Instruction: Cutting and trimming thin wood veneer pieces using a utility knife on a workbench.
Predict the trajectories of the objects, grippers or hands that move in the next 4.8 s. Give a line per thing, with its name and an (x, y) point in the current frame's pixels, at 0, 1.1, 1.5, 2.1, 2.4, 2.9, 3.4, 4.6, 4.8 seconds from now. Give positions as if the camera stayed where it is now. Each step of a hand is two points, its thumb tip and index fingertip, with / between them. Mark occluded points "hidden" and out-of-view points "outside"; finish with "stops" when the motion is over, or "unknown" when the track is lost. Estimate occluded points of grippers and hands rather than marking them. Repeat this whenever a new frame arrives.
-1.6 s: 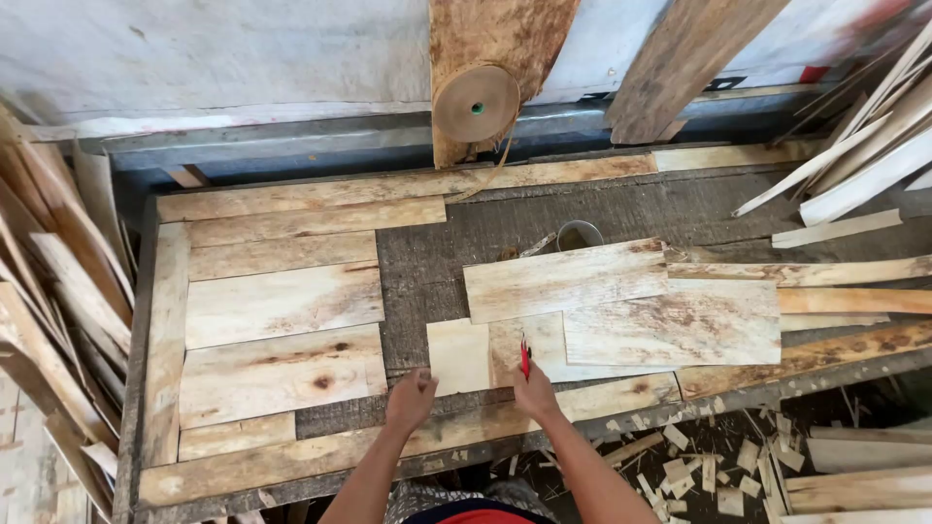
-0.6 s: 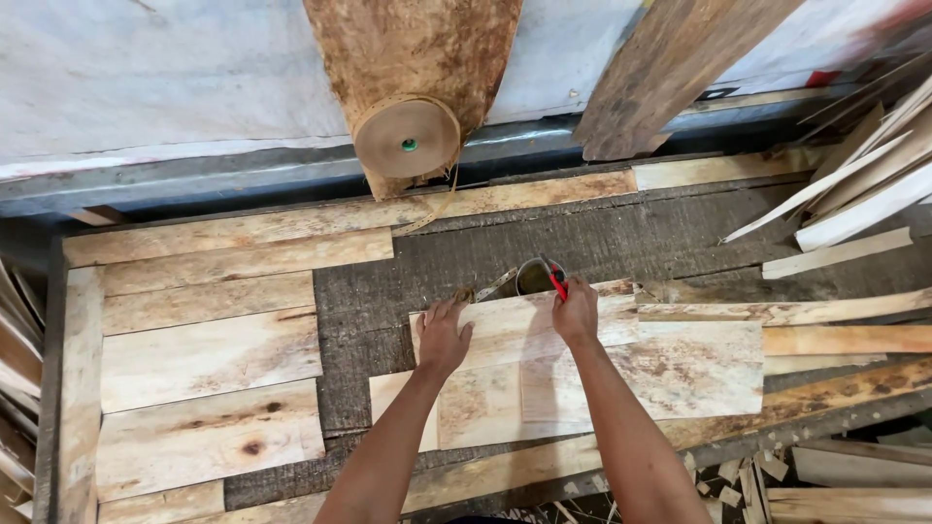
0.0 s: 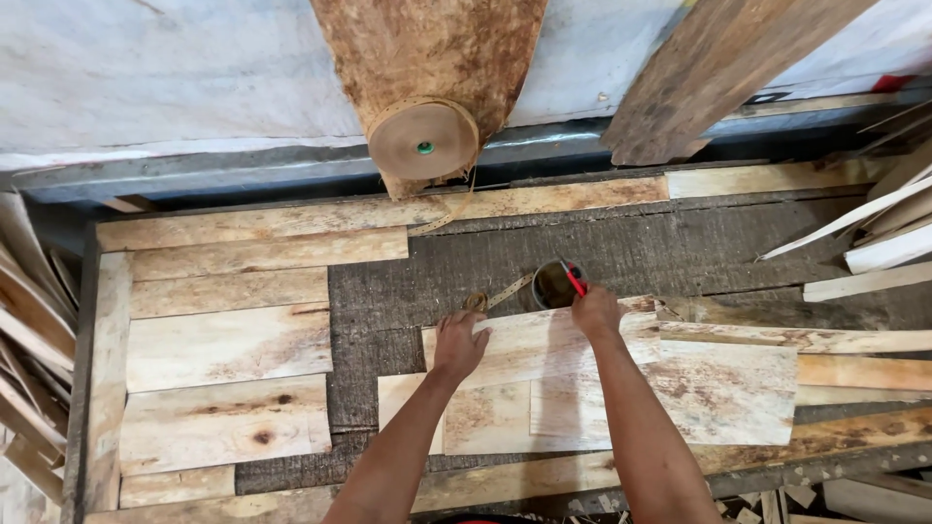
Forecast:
red utility knife: (574, 279) (317, 337) (327, 344) (517, 301) (511, 293) (507, 294) (482, 310) (414, 367) (452, 363)
clear plastic cup with sponge: (556, 285) (294, 340) (261, 346) stops
curled scrap of brown paper tape: (489, 298) (489, 298) (489, 298) (489, 298) (483, 311) (491, 311) (463, 318) (306, 380) (281, 390)
left hand: (489, 331)/(483, 319) (271, 347)/(272, 342) (242, 350)/(215, 343) (429, 340)/(421, 328) (471, 327)/(460, 307) (482, 324)/(482, 310) (460, 327)/(453, 323) (308, 383)/(300, 388) (381, 380)/(377, 379)
right hand: (577, 295)/(580, 289) (320, 351)/(325, 346) (320, 355)/(325, 344) (506, 311)/(516, 304) (516, 303)/(515, 287) (521, 302)/(519, 293) (473, 323)/(470, 316) (404, 379)/(406, 378) (442, 374)/(443, 377)

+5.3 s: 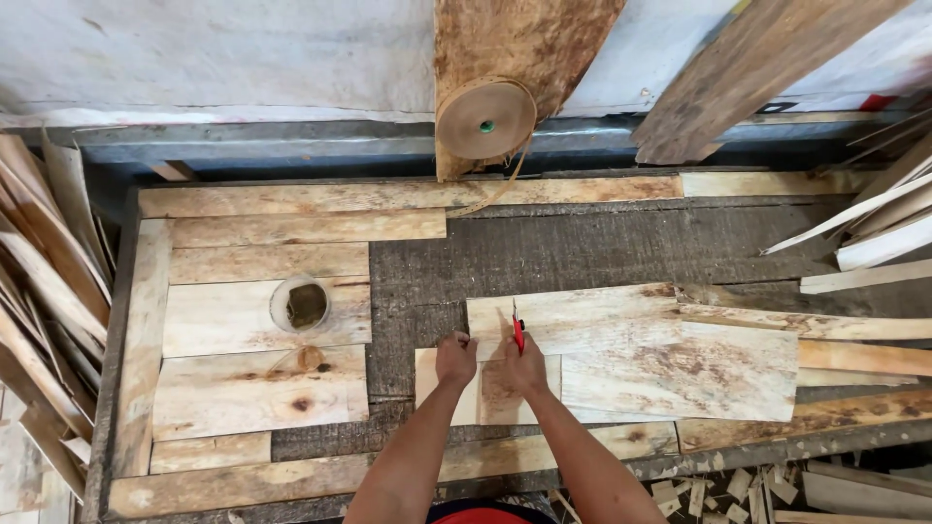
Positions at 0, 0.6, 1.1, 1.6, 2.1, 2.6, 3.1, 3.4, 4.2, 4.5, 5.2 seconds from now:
red utility knife: (518, 330) (500, 302) (495, 291) (479, 294) (476, 291) (473, 287) (472, 287) (472, 287) (472, 286) (471, 285) (485, 277)
pale rectangular veneer piece with dark-stained end: (574, 322) (481, 276) (475, 270) (473, 267) (471, 263) stops
left hand: (477, 339)/(467, 341) (383, 297)/(379, 294) (428, 314)/(426, 283) (430, 315)/(422, 278) (430, 313)/(423, 275) (427, 307)/(419, 268) (428, 308)/(417, 268) (430, 310)/(416, 267) (434, 304)/(416, 268) (447, 295)/(448, 261) (448, 297)/(447, 262)
right hand: (510, 337)/(509, 342) (487, 306)/(485, 307) (486, 300)/(490, 295) (476, 310)/(484, 286) (477, 314)/(485, 282) (475, 311)/(483, 278) (474, 309)/(481, 277) (474, 308)/(481, 277) (476, 308)/(482, 276) (476, 308)/(480, 275) (486, 294)/(494, 268)

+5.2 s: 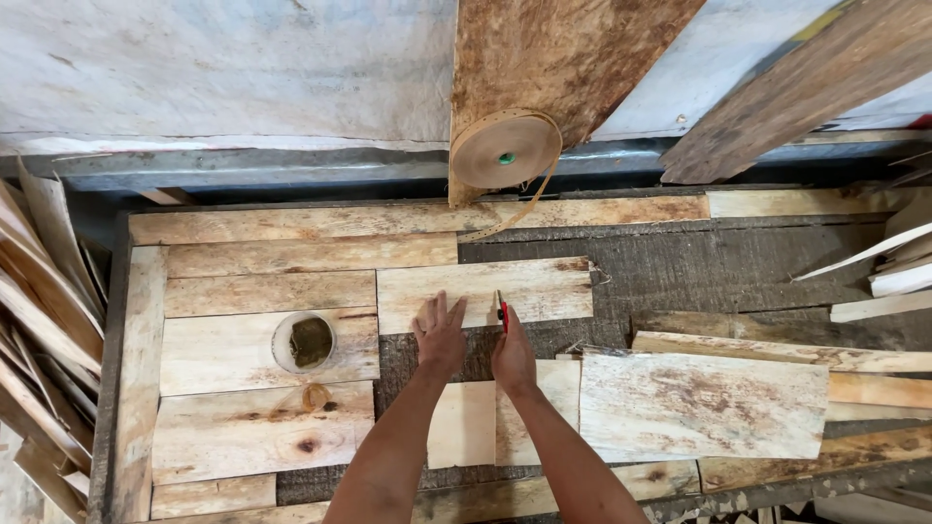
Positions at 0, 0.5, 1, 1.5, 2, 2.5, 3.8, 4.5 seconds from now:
red utility knife: (502, 314) (501, 315) (502, 311) (500, 310) (506, 308) (496, 285) stops
right hand: (504, 334)/(513, 305) (504, 337)/(510, 306) (504, 330)/(511, 303) (511, 337)/(510, 304) (510, 333)/(514, 297) (501, 312)/(506, 274) stops

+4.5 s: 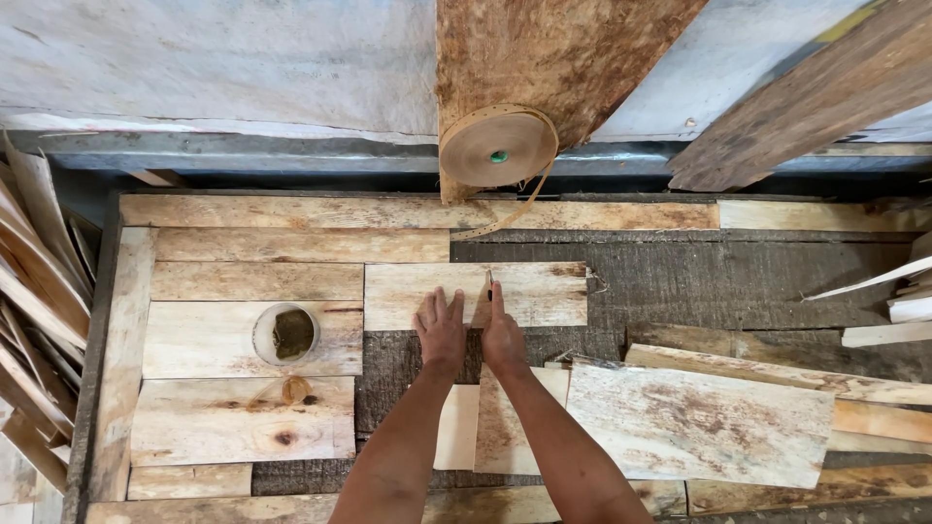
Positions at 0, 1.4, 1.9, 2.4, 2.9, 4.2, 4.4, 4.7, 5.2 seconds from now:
red utility knife: (491, 293) (491, 301) (492, 304) (491, 307) (491, 313) (500, 301) (497, 287) stops
right hand: (493, 317)/(503, 281) (493, 326)/(504, 289) (486, 323)/(505, 291) (489, 330)/(506, 295) (488, 336)/(505, 301) (501, 323)/(513, 287) (497, 309)/(508, 273) stops

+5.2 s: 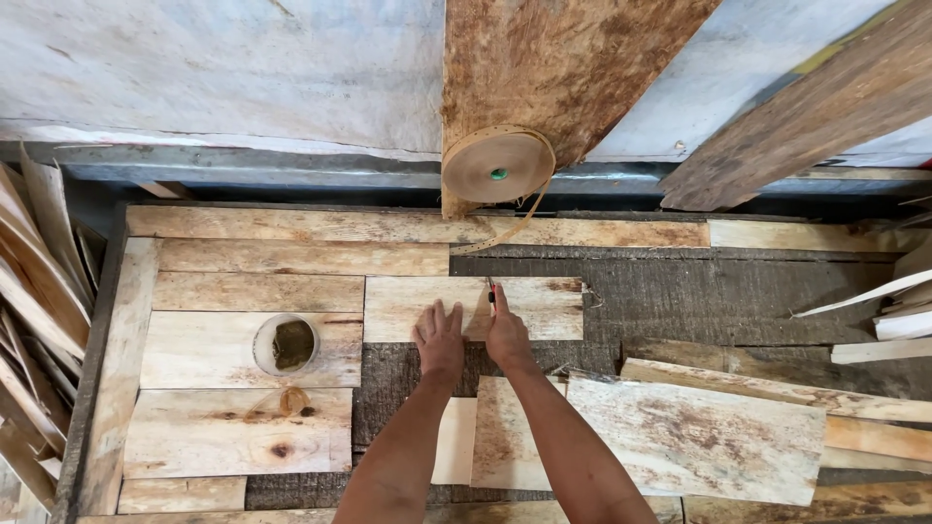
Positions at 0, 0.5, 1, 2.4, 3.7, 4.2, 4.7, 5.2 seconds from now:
red utility knife: (492, 297) (492, 293) (491, 299) (491, 338) (492, 299) (493, 299) (490, 317) (489, 332)
right hand: (493, 317)/(503, 282) (493, 311)/(502, 278) (492, 319)/(501, 284) (494, 359)/(501, 324) (493, 320)/(504, 284) (497, 318)/(503, 284) (493, 339)/(503, 304) (494, 357)/(502, 318)

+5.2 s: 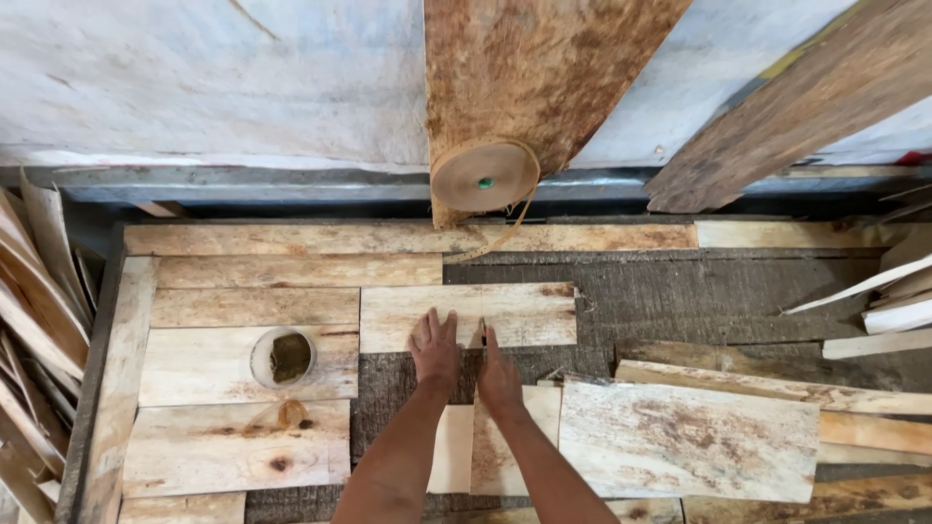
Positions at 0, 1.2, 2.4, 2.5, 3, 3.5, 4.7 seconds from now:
red utility knife: (484, 338) (485, 305) (483, 334) (483, 336) (487, 348) (488, 306) (485, 335)
right hand: (488, 362)/(495, 323) (487, 324)/(497, 290) (486, 356)/(493, 320) (488, 364)/(495, 326) (491, 374)/(497, 335) (490, 330)/(499, 294) (487, 356)/(494, 321)

